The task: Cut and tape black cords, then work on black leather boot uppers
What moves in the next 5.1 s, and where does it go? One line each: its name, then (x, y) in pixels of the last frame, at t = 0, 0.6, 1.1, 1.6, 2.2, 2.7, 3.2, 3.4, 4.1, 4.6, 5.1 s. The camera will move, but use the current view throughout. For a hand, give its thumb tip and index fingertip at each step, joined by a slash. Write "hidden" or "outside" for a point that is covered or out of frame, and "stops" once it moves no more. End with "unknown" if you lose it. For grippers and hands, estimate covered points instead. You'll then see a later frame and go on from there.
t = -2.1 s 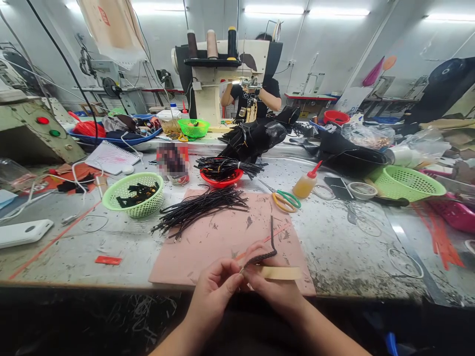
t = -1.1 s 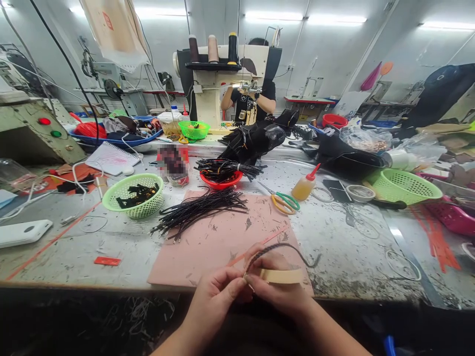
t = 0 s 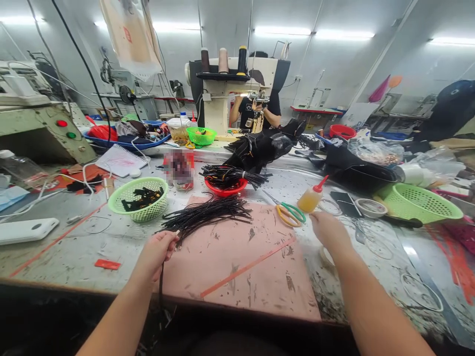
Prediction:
black braided cord: (163, 269) (145, 285) (146, 289) (142, 297) (228, 281) (242, 268) (249, 270) (248, 273) (224, 256) (227, 245) (247, 263)
roll of masking tape: (328, 258) (329, 260) (329, 260) (329, 260) (329, 260) (329, 260) (329, 260) (329, 260) (329, 260) (332, 253) (267, 276)
scissors with yellow and green handles: (286, 211) (256, 236) (156, 280) (159, 282) (245, 266) (299, 228) (295, 231) (291, 232) (287, 211) (290, 218) (290, 218)
left hand: (179, 234)/(177, 240) (166, 241)/(167, 246) (165, 239)/(165, 245) (160, 246)/(160, 251) (217, 296)/(218, 301) (207, 289)/(205, 300) (206, 296)/(205, 305) (203, 301)/(203, 310) (210, 274)/(207, 281) (217, 269)/(212, 272) (246, 279)/(242, 288)
right hand: (312, 217)/(308, 218) (253, 238)/(252, 217) (188, 273)/(190, 269) (188, 277)/(192, 277) (254, 266)/(250, 244) (298, 233)/(293, 219) (297, 235)/(295, 223) (298, 237)/(296, 223) (286, 213)/(288, 203) (324, 256)/(336, 258) (244, 276)/(248, 281)

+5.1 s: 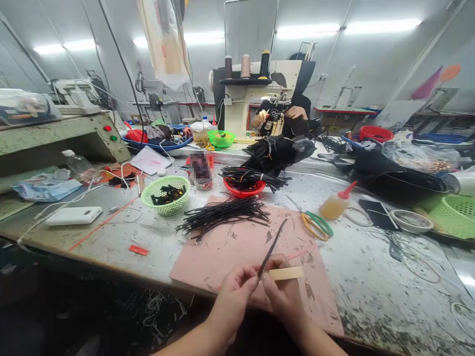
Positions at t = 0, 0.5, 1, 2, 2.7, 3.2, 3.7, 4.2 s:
black braided cord: (266, 260) (257, 258) (255, 256) (258, 256) (267, 265) (271, 280) (268, 281) (253, 255)
roll of masking tape: (286, 274) (292, 283) (291, 278) (294, 284) (298, 285) (306, 294) (306, 300) (351, 262)
left hand: (264, 275)/(260, 283) (254, 272)/(250, 276) (256, 267)/(252, 271) (254, 274)/(256, 276) (263, 280)/(256, 282) (266, 290)/(264, 299) (264, 288)/(257, 299) (249, 266)/(240, 274)
right hand: (262, 272)/(266, 278) (262, 268)/(259, 274) (256, 268)/(265, 264) (254, 270)/(258, 273) (258, 272)/(260, 277) (262, 289)/(254, 291) (261, 286)/(258, 291) (321, 259)/(309, 247)

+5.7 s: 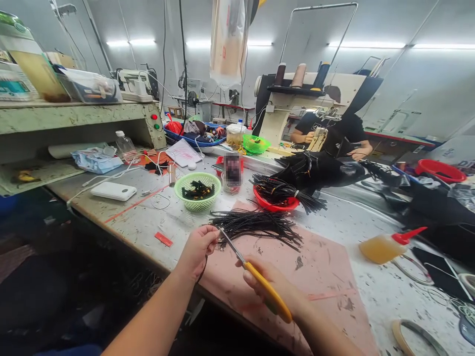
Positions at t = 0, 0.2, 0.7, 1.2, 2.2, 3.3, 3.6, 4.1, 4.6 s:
black braided cord: (205, 265) (204, 267) (260, 279) (290, 289) (297, 295) (271, 257) (286, 257) (306, 284) (302, 297)
roll of masking tape: (417, 341) (417, 341) (417, 341) (417, 341) (417, 341) (417, 341) (409, 313) (319, 301) (327, 316)
scissors with yellow and green handles: (254, 272) (252, 273) (298, 283) (400, 289) (382, 284) (364, 249) stops
left hand: (222, 232)/(218, 235) (221, 233)/(216, 237) (265, 284)/(258, 282) (244, 298)/(237, 307) (244, 306)/(243, 315) (261, 277)/(250, 277) (286, 278)/(270, 269) (300, 304)/(299, 309) (300, 307)/(297, 314)
right hand: (241, 274)/(236, 271) (239, 273)/(235, 274) (264, 284)/(261, 253) (373, 285)/(367, 264) (366, 288)/(360, 268) (375, 261)/(378, 267) (401, 300)/(418, 321) (302, 298)/(308, 296) (306, 302)/(311, 303)

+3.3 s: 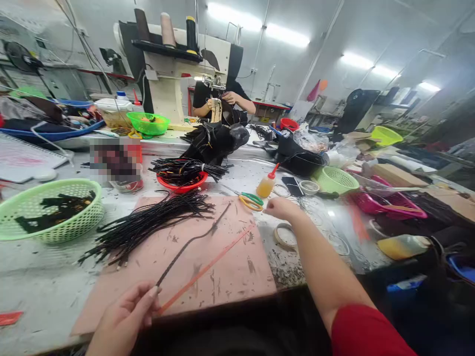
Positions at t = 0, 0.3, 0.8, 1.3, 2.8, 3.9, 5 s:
black braided cord: (178, 255) (183, 250) (202, 265) (198, 282) (195, 266) (203, 275) (211, 277)
roll of masking tape: (286, 236) (280, 231) (221, 269) (226, 279) (226, 281) (232, 281) (235, 291)
left hand: (164, 286)/(160, 291) (178, 276)/(172, 272) (197, 290)/(200, 293) (197, 294)/(199, 299) (194, 290)/(198, 292) (195, 303)/(190, 305) (199, 305)/(201, 317)
right hand: (262, 206)/(265, 209) (272, 227)/(281, 235) (197, 284)/(206, 275) (198, 286)/(207, 281) (192, 286)/(203, 283) (194, 291)/(201, 290) (199, 297)/(198, 297)

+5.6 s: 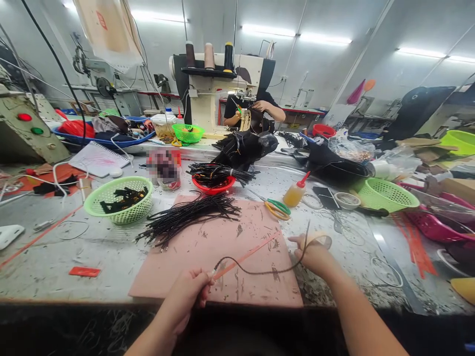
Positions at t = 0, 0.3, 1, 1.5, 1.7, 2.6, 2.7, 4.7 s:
black braided cord: (234, 261) (172, 274) (125, 294) (123, 300) (122, 304) (210, 279) (224, 269) (237, 266)
scissors with yellow and green handles: (273, 207) (273, 207) (236, 238) (170, 273) (171, 273) (223, 264) (274, 230) hidden
left hand: (215, 273)/(209, 285) (185, 236)/(183, 243) (149, 246)/(150, 250) (145, 251)/(146, 254) (145, 251)/(145, 256) (200, 291)/(203, 294) (189, 295)/(191, 298) (191, 299)/(190, 309)
right hand: (297, 247)/(288, 242) (302, 220)/(307, 228) (235, 242)/(228, 224) (179, 279)/(178, 275) (175, 280)/(178, 275) (229, 264)/(221, 244) (267, 237)/(262, 221) unknown

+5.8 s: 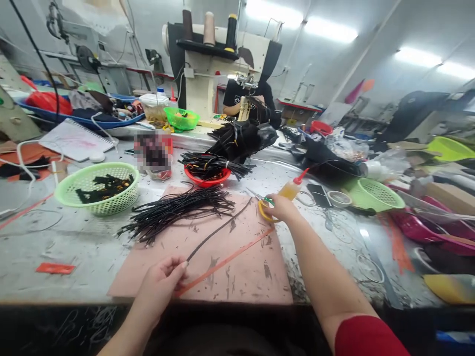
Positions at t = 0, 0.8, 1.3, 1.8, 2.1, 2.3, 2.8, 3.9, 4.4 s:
black braided cord: (209, 237) (232, 260) (212, 259) (216, 261) (217, 259) (218, 259) (219, 259) (232, 277) (235, 273)
roll of masking tape: hidden (259, 260) (249, 271) (244, 275) (242, 279) (242, 278) (248, 281) (254, 287) (254, 283)
left hand: (191, 263)/(186, 266) (224, 273)/(217, 281) (208, 273)/(203, 277) (216, 271)/(211, 273) (216, 271)/(212, 274) (215, 271)/(213, 274) (216, 275)/(213, 278) (221, 293)/(221, 302) (223, 284)/(221, 296)
right hand: (264, 207)/(266, 200) (242, 260)/(247, 259) (221, 267)/(222, 267) (218, 271)/(221, 256) (216, 274)/(226, 259) (215, 274)/(227, 260) (215, 274)/(219, 274) (218, 290)/(214, 293) (223, 286)/(221, 287)

